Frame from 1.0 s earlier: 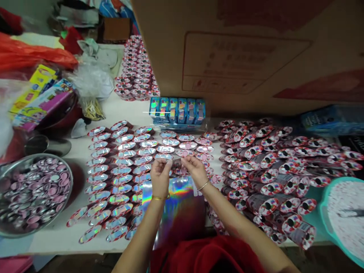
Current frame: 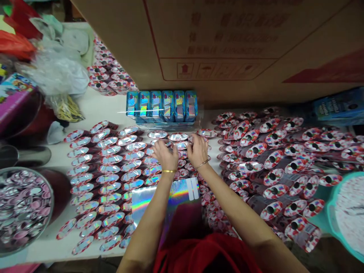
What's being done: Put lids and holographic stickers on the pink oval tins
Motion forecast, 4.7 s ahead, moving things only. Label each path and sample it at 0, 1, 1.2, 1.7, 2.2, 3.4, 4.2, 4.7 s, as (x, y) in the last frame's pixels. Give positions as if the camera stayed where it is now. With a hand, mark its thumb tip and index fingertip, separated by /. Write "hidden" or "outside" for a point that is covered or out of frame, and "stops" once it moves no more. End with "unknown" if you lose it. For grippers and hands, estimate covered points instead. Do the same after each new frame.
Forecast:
holographic sticker sheet: (167, 212) (141, 223) (138, 217) (130, 213) (123, 209) (119, 207) stops
holographic sticker strip: hidden hidden hidden hidden (118, 198) (180, 153) hidden hidden
left hand: (175, 143)/(169, 141) (136, 187)/(140, 181) (137, 186)/(141, 181) (127, 184)/(122, 171) (122, 204)/(113, 190) (173, 154)/(168, 138) (169, 166)/(165, 169) (171, 166)/(169, 170)
right hand: (189, 142)/(188, 134) (143, 188)/(147, 188) (142, 180)/(149, 183) (141, 171)/(146, 175) (141, 167)/(145, 172) (185, 155)/(185, 156) (184, 163)/(183, 166) (183, 162)/(185, 167)

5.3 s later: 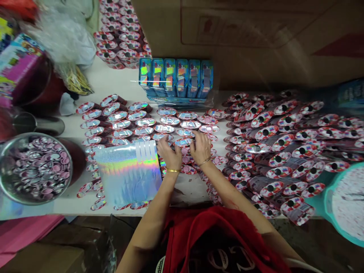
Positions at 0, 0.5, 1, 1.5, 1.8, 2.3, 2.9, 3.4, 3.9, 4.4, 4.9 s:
holographic sticker sheet: (129, 174) (124, 184) (127, 185) (135, 179) (136, 180) (137, 180) (131, 175) stops
holographic sticker strip: hidden hidden hidden (127, 169) (135, 169) (152, 168) (174, 167) (185, 157) (184, 150) hidden hidden
left hand: (177, 143)/(170, 136) (135, 153)/(134, 152) (127, 155)/(126, 151) (127, 171)/(126, 167) (126, 153)/(124, 139) (112, 179)/(82, 172) (168, 165)/(153, 152) (180, 156)/(168, 143) (179, 151)/(170, 140) (178, 164)/(173, 165) (182, 163)/(178, 165)
right hand: (194, 140)/(192, 132) (144, 148)/(147, 136) (132, 152)/(135, 152) (138, 142)/(142, 144) (138, 143)/(142, 145) (130, 149)/(133, 143) (183, 159)/(185, 160) (191, 152)/(192, 157) (191, 148)/(189, 143) (192, 161)/(189, 162) (195, 160)/(195, 164)

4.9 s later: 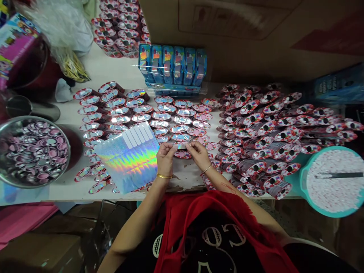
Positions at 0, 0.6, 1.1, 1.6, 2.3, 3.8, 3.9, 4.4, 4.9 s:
holographic sticker sheet: (129, 157) (129, 157) (134, 165) (140, 166) (143, 160) (136, 157) stops
holographic sticker strip: hidden hidden hidden hidden (124, 145) (181, 162) (183, 157) (184, 155) hidden
left hand: (177, 145)/(173, 147) (174, 145)/(170, 141) (119, 146)/(113, 141) (120, 145)/(123, 140) (130, 155)/(130, 150) (173, 161)/(161, 148) (176, 157)/(166, 143) (177, 152)/(173, 137) (193, 158)/(188, 158)
right hand: (189, 143)/(189, 148) (190, 143)/(191, 139) (131, 142)/(129, 133) (123, 136)/(128, 139) (125, 133)/(129, 136) (190, 160)/(191, 162) (192, 157)/(193, 160) (191, 156)/(191, 157) (202, 157)/(200, 159)

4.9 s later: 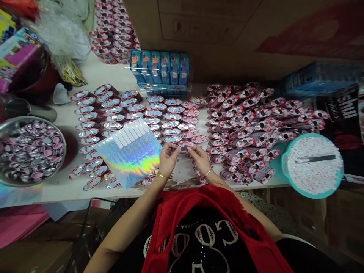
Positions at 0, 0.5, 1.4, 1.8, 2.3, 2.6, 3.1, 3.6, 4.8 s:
holographic sticker sheet: (130, 153) (130, 153) (133, 159) (144, 157) (145, 156) (143, 155) (143, 155) (140, 156) (133, 150)
holographic sticker strip: hidden hidden hidden hidden (111, 158) hidden hidden hidden (189, 119)
left hand: (181, 147)/(177, 148) (181, 142)/(180, 143) (105, 149)/(105, 148) (111, 144)/(114, 139) (113, 158)/(111, 153) (114, 142)/(112, 131) (115, 146)/(108, 136) (104, 163)/(81, 153) (183, 118)/(179, 102)
right hand: (190, 147)/(188, 150) (194, 145)/(195, 148) (118, 141)/(115, 132) (115, 137)/(119, 140) (123, 132)/(125, 134) (120, 133)/(123, 136) (119, 136)/(123, 138) (118, 135)/(120, 134) (194, 118)/(194, 120)

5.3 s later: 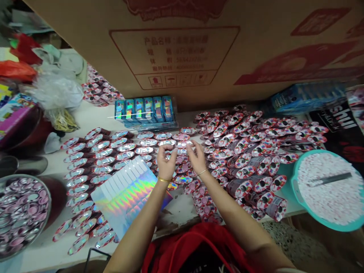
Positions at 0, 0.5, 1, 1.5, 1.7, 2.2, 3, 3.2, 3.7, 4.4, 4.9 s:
holographic sticker sheet: (128, 197) (128, 197) (128, 197) (137, 199) (131, 207) (134, 203) (133, 201) (133, 200) (127, 194) stops
holographic sticker strip: (181, 146) (182, 136) (181, 137) hidden hidden hidden hidden hidden hidden hidden hidden
holographic sticker strip: hidden hidden hidden hidden hidden hidden hidden hidden (77, 230) (183, 150) (184, 144)
left hand: (176, 149)/(172, 149) (175, 136)/(174, 137) (176, 137)/(172, 135) (99, 190)/(96, 181) (99, 199)/(96, 196) (96, 197)/(99, 191) (96, 199)/(89, 187) (99, 205)/(92, 193) (59, 243)/(17, 246) (177, 151)/(165, 139) (178, 146)/(168, 133)
right hand: (187, 146)/(189, 141) (188, 136)/(187, 138) (187, 137)/(188, 134) (148, 164)/(146, 158) (112, 186)/(108, 181) (100, 189)/(105, 190) (103, 184)/(109, 185) (105, 184)/(111, 185) (92, 207)/(97, 202) (192, 147)/(191, 149) (191, 142)/(191, 143)

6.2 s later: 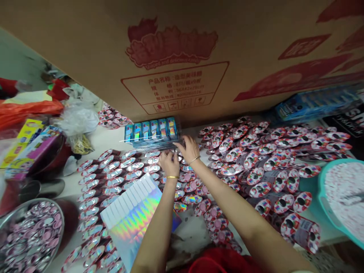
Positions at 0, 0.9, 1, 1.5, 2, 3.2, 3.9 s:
holographic sticker sheet: (134, 216) (134, 216) (134, 216) (134, 216) (134, 216) (138, 227) outside
holographic sticker strip: hidden (195, 196) (196, 194) (194, 188) (190, 176) hidden hidden
left hand: (176, 153)/(176, 154) (195, 203)/(192, 207) (194, 198)/(191, 200) (190, 188)/(184, 192) (185, 176)/(183, 180) (119, 237)/(113, 237) unknown
right hand: (175, 142)/(180, 138) (201, 193)/(201, 196) (200, 190)/(201, 194) (198, 180)/(199, 184) (197, 175)/(194, 167) (155, 199)/(157, 188) outside

